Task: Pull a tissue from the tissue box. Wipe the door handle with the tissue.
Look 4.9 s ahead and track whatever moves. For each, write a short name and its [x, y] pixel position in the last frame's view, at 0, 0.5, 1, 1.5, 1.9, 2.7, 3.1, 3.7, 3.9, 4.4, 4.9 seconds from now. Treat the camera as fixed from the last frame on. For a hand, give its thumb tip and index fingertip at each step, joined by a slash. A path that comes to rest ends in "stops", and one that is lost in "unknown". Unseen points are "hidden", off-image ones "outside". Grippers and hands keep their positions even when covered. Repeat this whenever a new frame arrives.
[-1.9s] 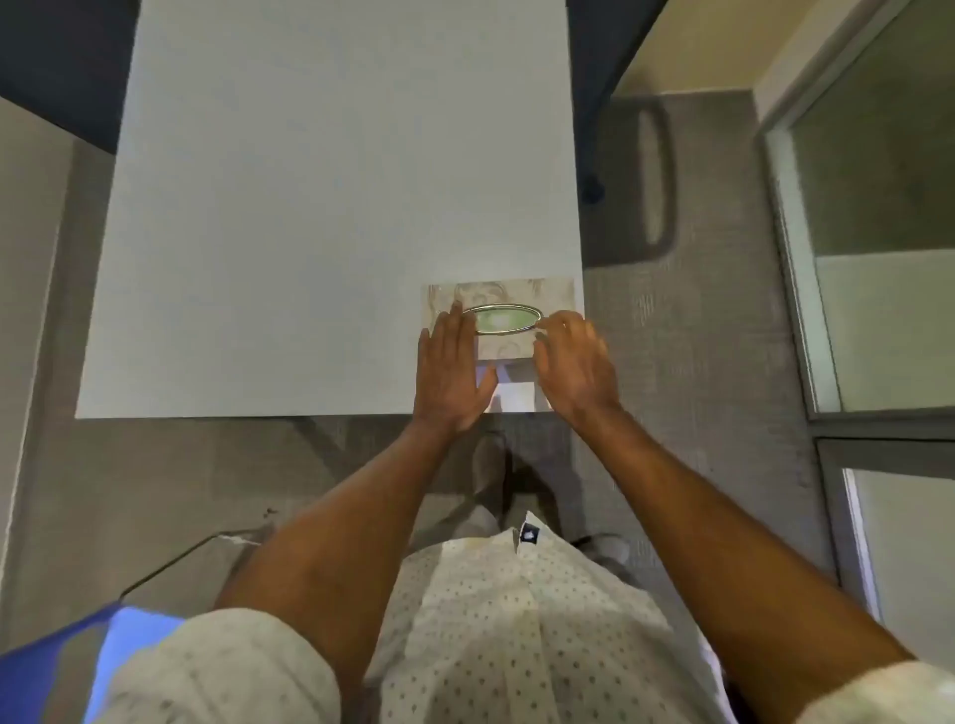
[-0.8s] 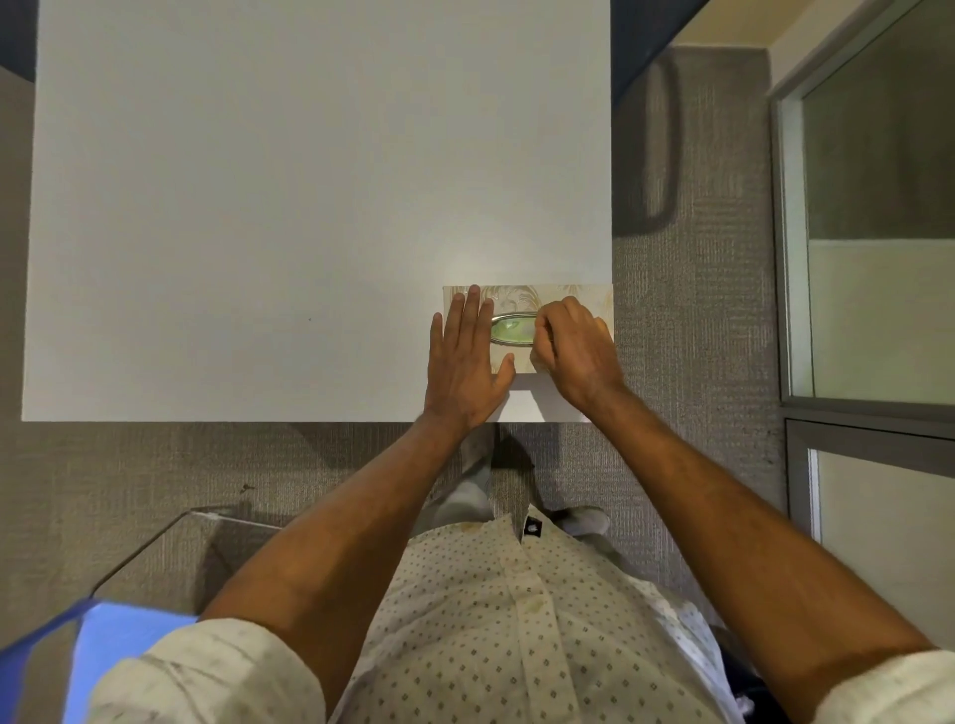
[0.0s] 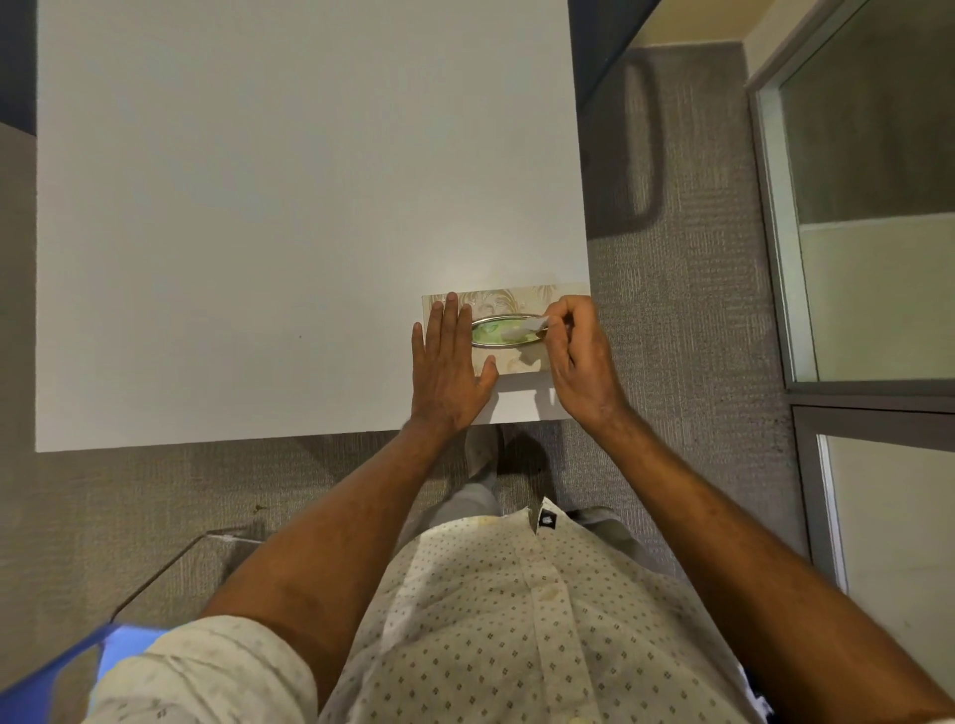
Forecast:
white paper tissue: [530, 330] [579, 305] [813, 354] outside outside outside outside hidden hidden hidden hidden
left hand: [490, 356]/[459, 308] [491, 352]/[468, 306] [838, 327]/[830, 350] outside outside outside outside outside outside outside outside
right hand: [556, 318]/[549, 316] [618, 288]/[611, 287] outside outside outside outside outside outside outside outside outside

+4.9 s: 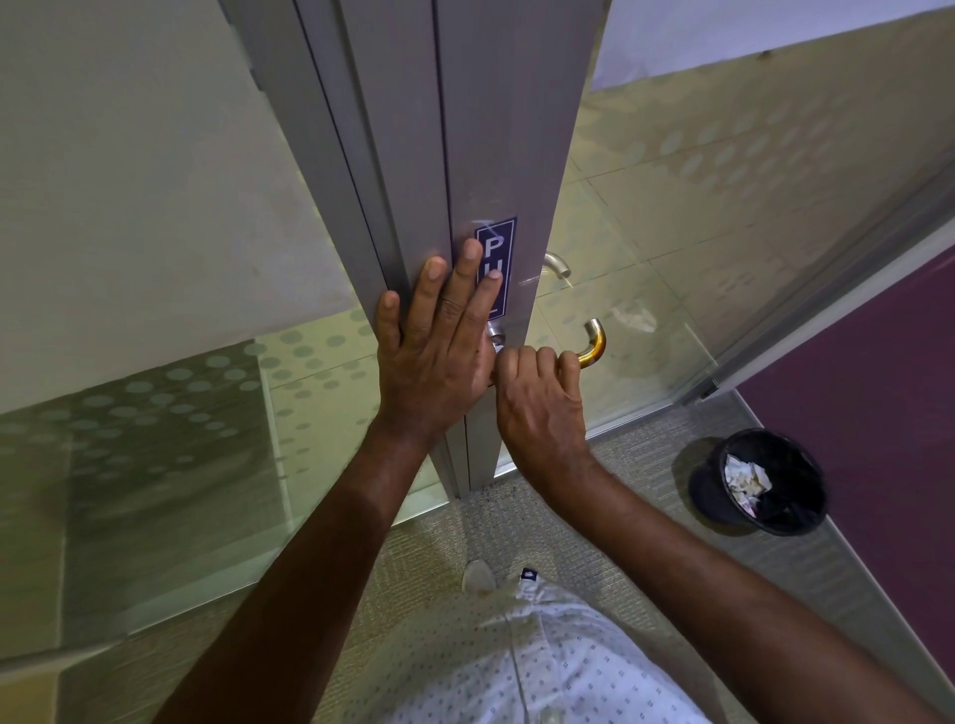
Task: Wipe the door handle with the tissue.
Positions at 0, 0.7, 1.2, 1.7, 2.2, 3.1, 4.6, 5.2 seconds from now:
white paper tissue: hidden [505, 372] [517, 375] [512, 378] [519, 383] [547, 372] [567, 363] [566, 366]
left hand: [479, 313]/[473, 254] [477, 315]/[474, 255] [478, 314]/[472, 255] [473, 311]/[473, 254] [465, 312]/[473, 256] stops
right hand: [514, 371]/[516, 376] [513, 377]/[527, 371] [527, 376]/[538, 367] [522, 375]/[541, 366] [518, 385]/[544, 365] [571, 353]/[564, 346] [562, 364]/[578, 343] [561, 367]/[580, 339]

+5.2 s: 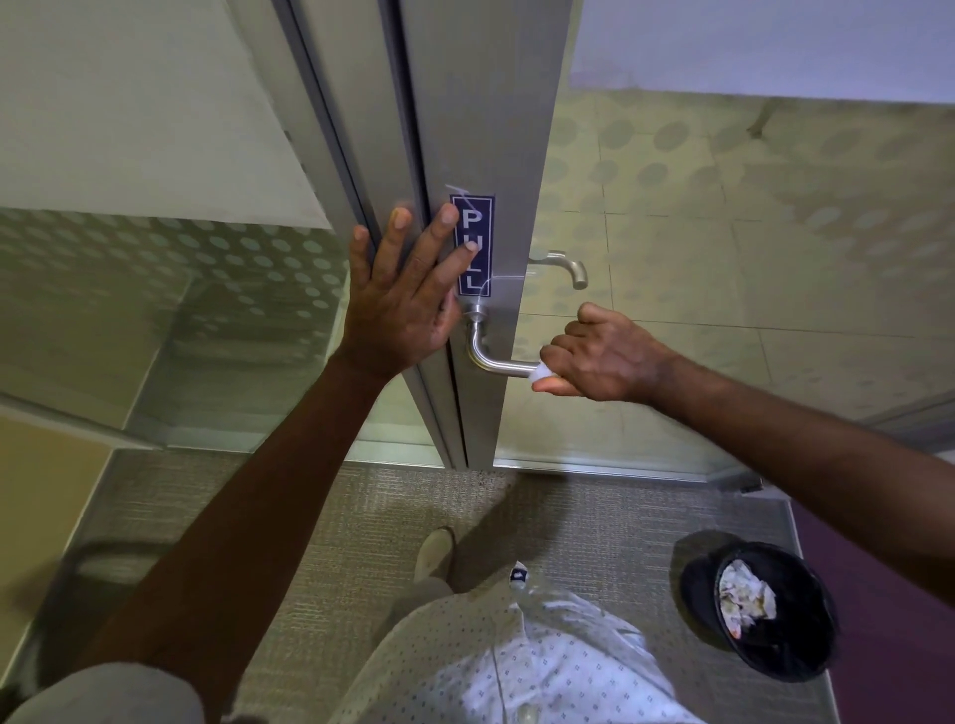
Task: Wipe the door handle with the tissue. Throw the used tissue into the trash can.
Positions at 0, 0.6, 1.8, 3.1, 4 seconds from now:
white paper tissue: [540, 372] [549, 360] [567, 352] [682, 376] [923, 618]
left hand: [448, 273]/[455, 229] [448, 275]/[458, 231] [445, 281]/[457, 230] [606, 365]/[610, 302] [821, 567]/[839, 535]
right hand: [532, 370]/[567, 353] [571, 329]/[567, 354] [601, 326]/[581, 352] [711, 391]/[702, 371] [926, 631]/[924, 622]

